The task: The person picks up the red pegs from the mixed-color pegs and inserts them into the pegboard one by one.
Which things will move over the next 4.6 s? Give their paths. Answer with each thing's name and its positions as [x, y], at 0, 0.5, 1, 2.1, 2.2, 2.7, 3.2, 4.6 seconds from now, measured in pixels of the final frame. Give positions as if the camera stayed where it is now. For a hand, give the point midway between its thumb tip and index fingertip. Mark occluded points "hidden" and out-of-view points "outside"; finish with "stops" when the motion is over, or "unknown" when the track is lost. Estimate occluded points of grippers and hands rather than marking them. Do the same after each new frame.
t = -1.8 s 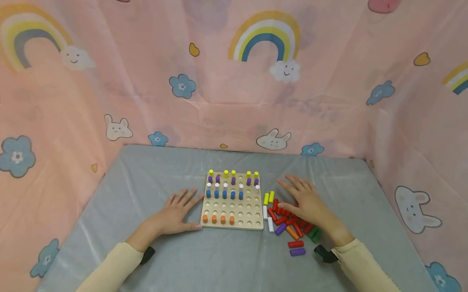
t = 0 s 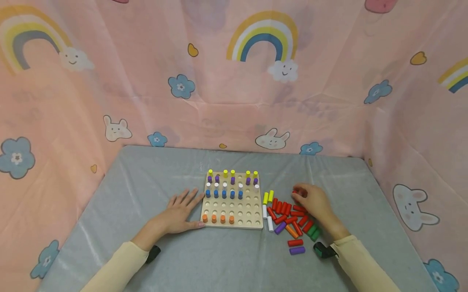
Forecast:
red peg: [298, 191] [297, 191] [296, 190] [285, 186] [284, 186] [277, 188] hidden [243, 196]
right hand: [299, 191] [299, 192] [297, 188] [287, 187] [286, 187] [279, 188] unknown

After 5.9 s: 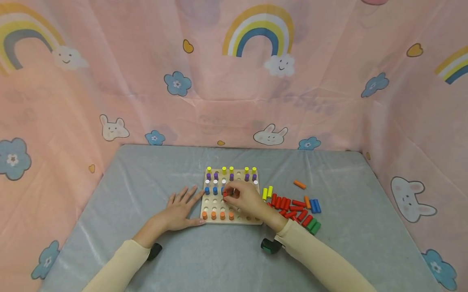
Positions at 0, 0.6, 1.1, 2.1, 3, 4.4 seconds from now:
red peg: [227, 194] [218, 192] [211, 194] [208, 197] stops
right hand: [230, 195] [221, 193] [216, 194] [212, 196] [210, 196] [232, 194]

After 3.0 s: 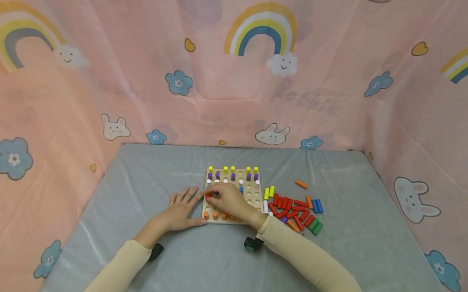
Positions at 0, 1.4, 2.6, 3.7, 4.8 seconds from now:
right hand: [211, 196] [233, 194] [274, 198] [274, 204] [274, 200]

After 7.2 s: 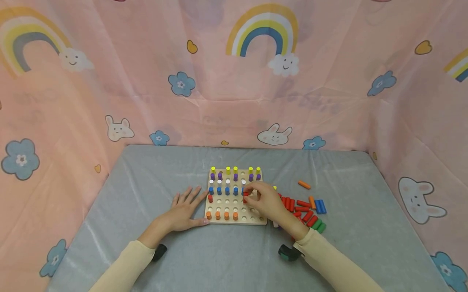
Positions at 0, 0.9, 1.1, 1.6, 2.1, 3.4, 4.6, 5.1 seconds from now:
red peg: [247, 194] [235, 194] [232, 194] [227, 195] [221, 195] [219, 197] stops
right hand: [250, 194] [238, 194] [235, 195] [230, 196] [225, 196] [223, 197] [244, 200] [266, 197]

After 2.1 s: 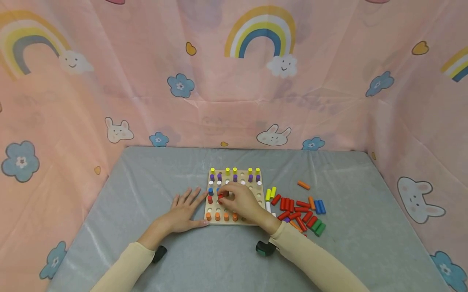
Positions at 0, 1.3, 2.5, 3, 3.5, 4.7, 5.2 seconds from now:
right hand: [225, 196] [222, 198] [243, 200] [265, 198] [279, 199] [278, 203] [277, 203]

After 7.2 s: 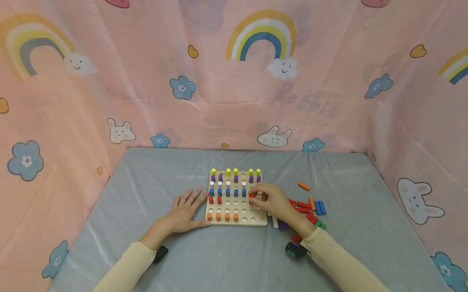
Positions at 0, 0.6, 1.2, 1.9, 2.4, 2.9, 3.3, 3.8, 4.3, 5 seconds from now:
red peg: [253, 195] [242, 195] [235, 194] [230, 194] [228, 198] stops
right hand: [255, 197] [245, 196] [237, 195] [232, 197] [232, 199] [232, 199] [236, 198] [249, 197] [271, 194] [298, 195]

